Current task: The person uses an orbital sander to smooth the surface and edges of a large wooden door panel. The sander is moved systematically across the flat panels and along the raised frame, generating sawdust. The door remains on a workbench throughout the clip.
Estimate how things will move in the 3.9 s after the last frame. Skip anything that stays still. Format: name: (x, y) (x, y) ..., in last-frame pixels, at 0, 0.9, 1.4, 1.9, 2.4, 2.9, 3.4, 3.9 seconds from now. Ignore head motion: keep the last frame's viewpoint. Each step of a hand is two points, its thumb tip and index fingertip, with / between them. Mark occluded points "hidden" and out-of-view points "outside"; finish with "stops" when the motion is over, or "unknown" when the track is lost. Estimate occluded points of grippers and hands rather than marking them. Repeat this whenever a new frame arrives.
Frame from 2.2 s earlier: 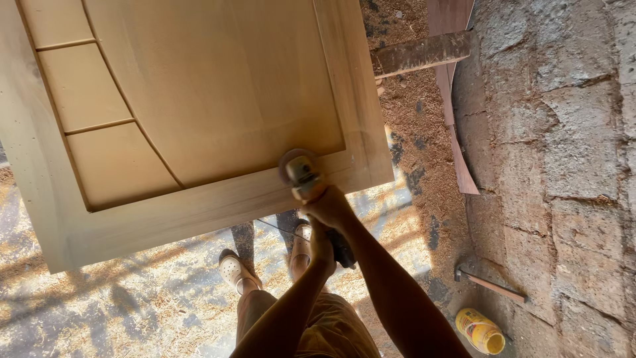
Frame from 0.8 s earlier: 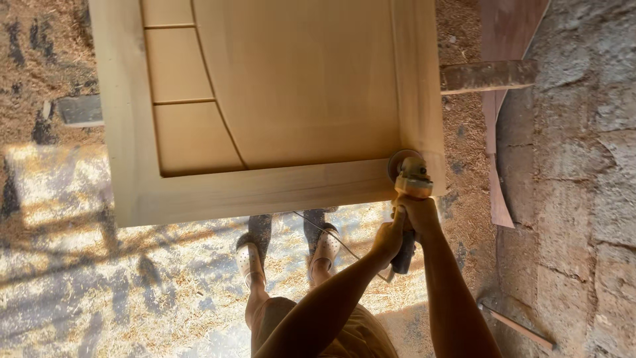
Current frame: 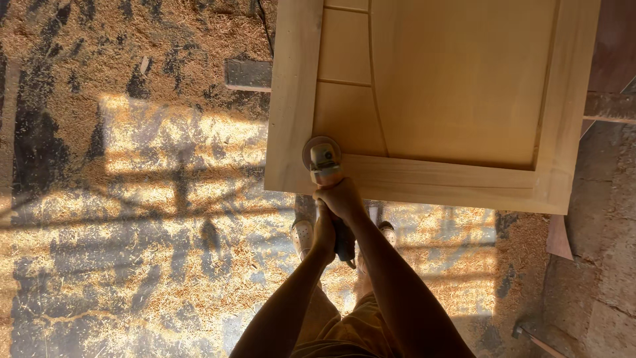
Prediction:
yellow and black corded sander: (331, 189) (435, 208) (543, 218) (546, 239) (470, 234) (409, 224) (481, 226) (438, 220)
left hand: (319, 204)/(341, 210) (416, 220)/(432, 231) (529, 222)/(530, 249) (533, 244)/(531, 272) (454, 243)/(462, 265) (404, 240)/(411, 242) (467, 233)/(477, 259) (425, 228)/(436, 252)
right hand: (316, 194)/(320, 198) (434, 214)/(439, 215) (526, 214)/(524, 217) (533, 238)/(530, 239) (457, 235)/(458, 239) (398, 235)/(405, 231) (466, 227)/(466, 229) (421, 221)/(422, 223)

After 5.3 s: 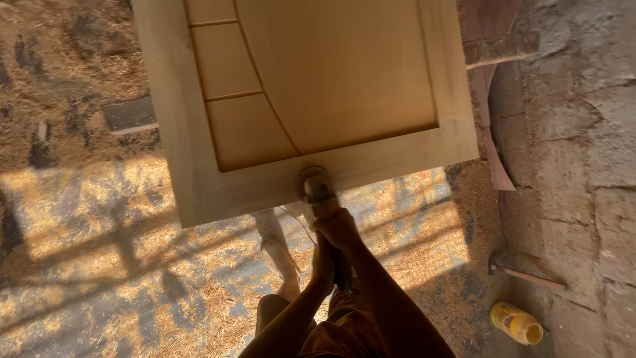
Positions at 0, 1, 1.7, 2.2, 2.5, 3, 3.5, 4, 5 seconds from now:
yellow and black corded sander: (327, 217) (406, 186) (268, 220) (171, 262) (213, 228) (287, 226) (209, 270) (150, 264) (200, 247)
left hand: (320, 236)/(338, 242) (396, 196)/(411, 216) (254, 238)/(288, 246) (175, 280)/(211, 271) (230, 281)/(237, 272) (245, 245)/(249, 256) (40, 207)/(8, 207) (117, 277)/(109, 286) (184, 269)/(178, 273)
right hand: (315, 225)/(321, 222) (392, 192)/(394, 192) (256, 230)/(264, 230) (153, 287)/(166, 274) (190, 240)/(201, 230) (287, 221)/(287, 215) (213, 263)/(221, 261) (166, 256)/(165, 248) (218, 236)/(209, 232)

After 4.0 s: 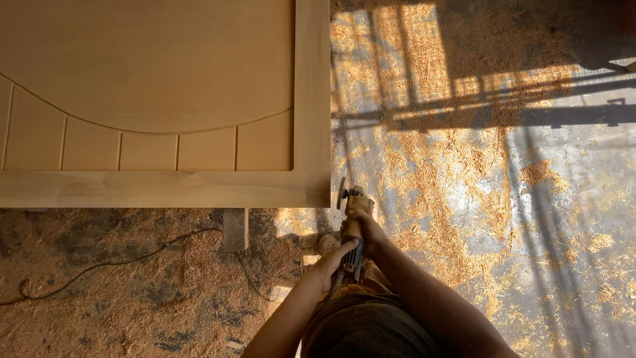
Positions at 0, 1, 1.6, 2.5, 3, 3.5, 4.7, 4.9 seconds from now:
yellow and black corded sander: (354, 224) (352, 190) (352, 205) (351, 190) (352, 206) (351, 201) (353, 143) (353, 147)
left hand: (355, 241)/(361, 253) (364, 197)/(366, 204) (362, 215)/(365, 225) (362, 193)/(365, 205) (362, 212)/(364, 223) (361, 205)/(363, 219) (362, 145)/(366, 158) (362, 149)/(367, 162)
right hand: (351, 213)/(346, 217) (348, 180)/(344, 187) (347, 195)/(339, 203) (347, 178)/(341, 184) (345, 196)/(341, 205) (347, 193)/(341, 201) (345, 135)/(341, 141) (346, 141)/(342, 146)

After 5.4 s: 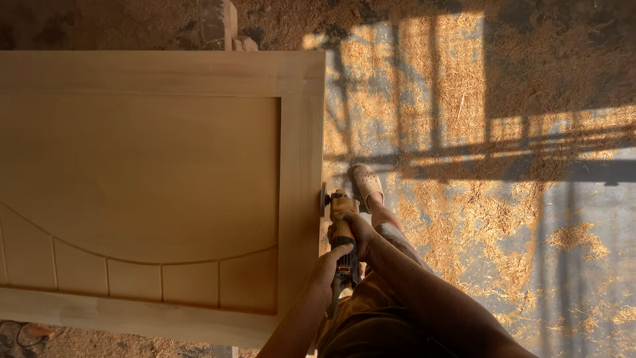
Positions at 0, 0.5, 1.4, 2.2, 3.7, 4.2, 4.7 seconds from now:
yellow and black corded sander: (342, 229) (344, 109) (346, 83) (345, 84) (342, 166) (341, 196) (342, 142)
left hand: (350, 247)/(355, 256) (350, 118)/(356, 131) (353, 89)/(359, 103) (352, 90)/(358, 104) (348, 174)/(355, 187) (347, 209)/(353, 219) (347, 156)/(353, 168)
right hand: (336, 213)/(331, 222) (338, 92)/(334, 103) (340, 70)/(336, 82) (339, 71)/(337, 83) (335, 151)/(331, 157) (334, 178)/(329, 186) (336, 126)/(332, 136)

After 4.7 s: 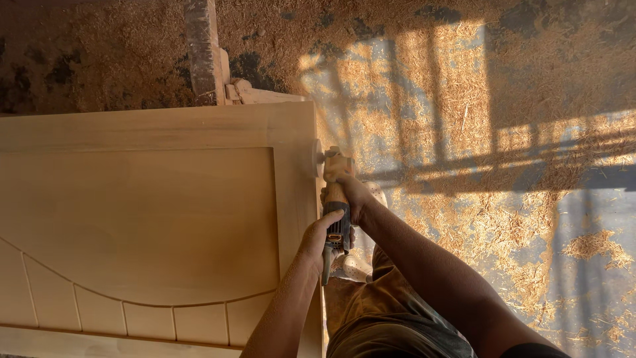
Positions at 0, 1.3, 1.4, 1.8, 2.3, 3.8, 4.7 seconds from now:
yellow and black corded sander: (336, 194) (339, 246) (340, 236) (342, 252) (342, 336) (340, 260) outside
left hand: (340, 212)/(347, 221) (346, 266)/(353, 273) (347, 255)/(352, 261) (348, 274)/(354, 280) outside (347, 281)/(354, 284) outside
right hand: (329, 177)/(327, 184) (336, 230)/(335, 230) (335, 220)/(337, 217) (336, 234)/(333, 238) (339, 315)/(334, 317) (336, 242)/(333, 243) outside

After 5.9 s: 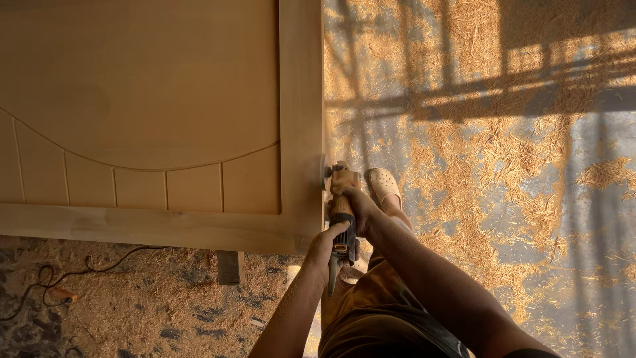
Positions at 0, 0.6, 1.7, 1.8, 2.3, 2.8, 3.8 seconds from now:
yellow and black corded sander: (342, 207) (340, 285) (389, 218) (389, 225) (372, 241) (374, 176) outside
left hand: (345, 223)/(352, 232) (343, 304)/(348, 308) (438, 226)/(414, 220) (435, 221)/(408, 224) (414, 222)/(399, 229) (421, 166)/(400, 172) outside
right hand: (334, 191)/(331, 195) (335, 266)/(333, 268) (397, 234)/(392, 227) (396, 241)/(387, 232) (383, 262)/(368, 248) (385, 192)/(372, 180) outside

